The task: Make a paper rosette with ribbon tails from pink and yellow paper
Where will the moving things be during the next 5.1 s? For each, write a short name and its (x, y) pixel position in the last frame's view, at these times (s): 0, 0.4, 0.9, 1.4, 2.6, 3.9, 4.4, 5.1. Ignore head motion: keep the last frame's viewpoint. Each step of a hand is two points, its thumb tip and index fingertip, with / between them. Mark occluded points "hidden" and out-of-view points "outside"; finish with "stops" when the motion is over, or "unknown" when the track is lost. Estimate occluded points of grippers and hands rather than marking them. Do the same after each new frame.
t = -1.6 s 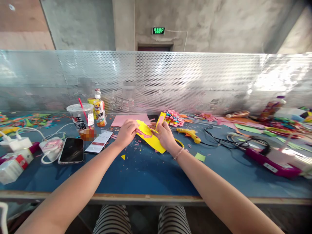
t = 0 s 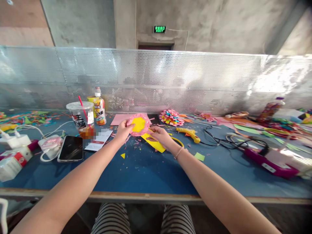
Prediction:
pink and yellow paper rosette: (138, 124) (138, 124) (138, 124) (138, 124) (141, 125) (146, 131) stops
pink and yellow ribbon tail: (152, 133) (152, 134) (152, 134) (150, 138) (155, 141) (159, 127) stops
left hand: (135, 124)/(134, 122) (134, 124)/(133, 122) (134, 124)/(132, 122) (134, 125)/(133, 122) (136, 125)/(135, 121) (139, 129)/(141, 130) stops
right hand: (148, 133)/(147, 130) (151, 135)/(148, 129) (154, 133)/(149, 128) (152, 137)/(148, 130) (148, 133)/(148, 131) (158, 129)/(154, 129) (158, 130)/(153, 130) (159, 129)/(155, 124)

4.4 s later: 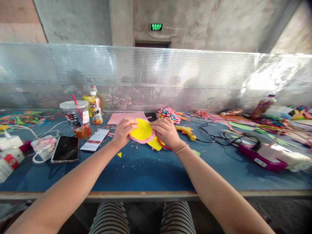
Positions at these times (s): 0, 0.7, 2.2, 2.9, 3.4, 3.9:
pink and yellow paper rosette: (141, 130) (142, 130) (142, 129) (134, 123) (130, 122) (129, 122)
pink and yellow ribbon tail: (154, 125) (155, 125) (155, 124) (147, 129) (143, 133) (142, 133)
left hand: (136, 129)/(139, 129) (135, 128)/(138, 128) (134, 127)/(138, 128) (131, 123)/(129, 120) (126, 121)/(125, 118) (125, 121)/(123, 118)
right hand: (154, 128)/(149, 128) (154, 127)/(151, 123) (155, 126)/(152, 115) (151, 131)/(148, 124) (148, 139)/(144, 131) (146, 142)/(143, 132)

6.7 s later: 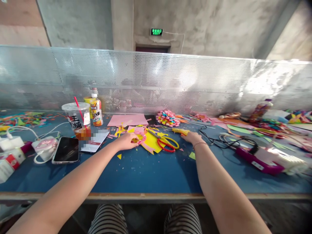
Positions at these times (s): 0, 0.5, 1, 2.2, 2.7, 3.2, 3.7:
pink and yellow ribbon tail: (148, 148) (148, 145) (148, 139) (148, 139) (148, 146) stops
yellow glue gun: hidden hidden (157, 127) (157, 128) (156, 130) (160, 126) (170, 122)
left hand: (138, 144)/(139, 142) (139, 139)/(139, 140) (138, 136)/(139, 136) (139, 138)/(139, 138) (139, 141)/(139, 143) (139, 144)/(145, 139) (141, 144)/(146, 143)

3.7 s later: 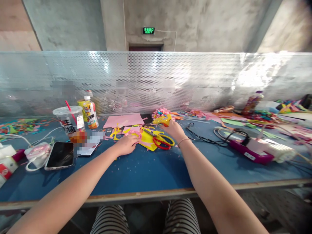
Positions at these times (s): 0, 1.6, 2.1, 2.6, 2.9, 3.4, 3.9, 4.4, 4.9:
pink and yellow ribbon tail: (145, 144) (145, 145) (145, 144) (145, 144) (145, 145) (138, 149) (136, 151) (136, 150) (140, 154)
yellow glue gun: (163, 120) (189, 127) (185, 130) stops
left hand: (136, 143)/(142, 143) (135, 144)/(141, 143) (136, 143)/(140, 143) (136, 143)/(140, 142) (136, 143)/(140, 142) (130, 142)/(138, 140) (137, 139)/(140, 135) (136, 139)/(139, 136) (121, 136)/(126, 133)
right hand: (162, 125)/(167, 122) (185, 130)/(191, 129) (166, 126)/(169, 121) (155, 131)/(156, 129) (156, 138)/(160, 134) (158, 139)/(160, 135) (159, 136)/(162, 135) (158, 138)/(163, 133) (157, 135)/(163, 127)

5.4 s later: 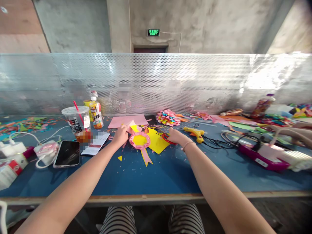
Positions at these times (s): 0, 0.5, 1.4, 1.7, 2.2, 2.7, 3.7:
scissors with red and yellow handles: (166, 136) (166, 128) (157, 133) (154, 134) (153, 135) stops
small pink paper sheet: (131, 126) (128, 119) (133, 122) (129, 122) stops
left hand: (125, 132)/(131, 129) (122, 125)/(122, 119) (127, 124)/(126, 125) (123, 123)/(122, 124) (126, 123)/(125, 122) (128, 124)/(124, 121) (133, 126)/(130, 124)
right hand: (163, 138)/(168, 132) (165, 129)/(169, 124) (152, 131)/(152, 126) (149, 134)/(148, 129) (148, 137)/(147, 130) (148, 136)/(148, 129) (147, 136)/(149, 132)

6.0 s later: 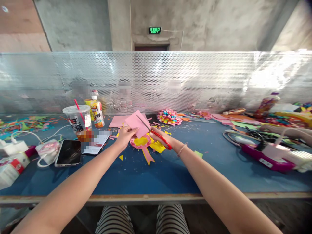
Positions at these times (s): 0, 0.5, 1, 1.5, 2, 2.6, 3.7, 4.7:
small pink paper sheet: (137, 124) (137, 124) (140, 127) (140, 127) (143, 131) (149, 113) hidden hidden
narrow pink paper strip: hidden hidden hidden hidden hidden (129, 127) (137, 131) (138, 131)
left hand: (139, 129)/(138, 130) (139, 129)/(138, 130) (143, 132)/(141, 133) (142, 132)/(141, 133) (144, 135)/(144, 134) (133, 128)/(130, 130) (141, 131)/(140, 131) (140, 130)/(139, 127)

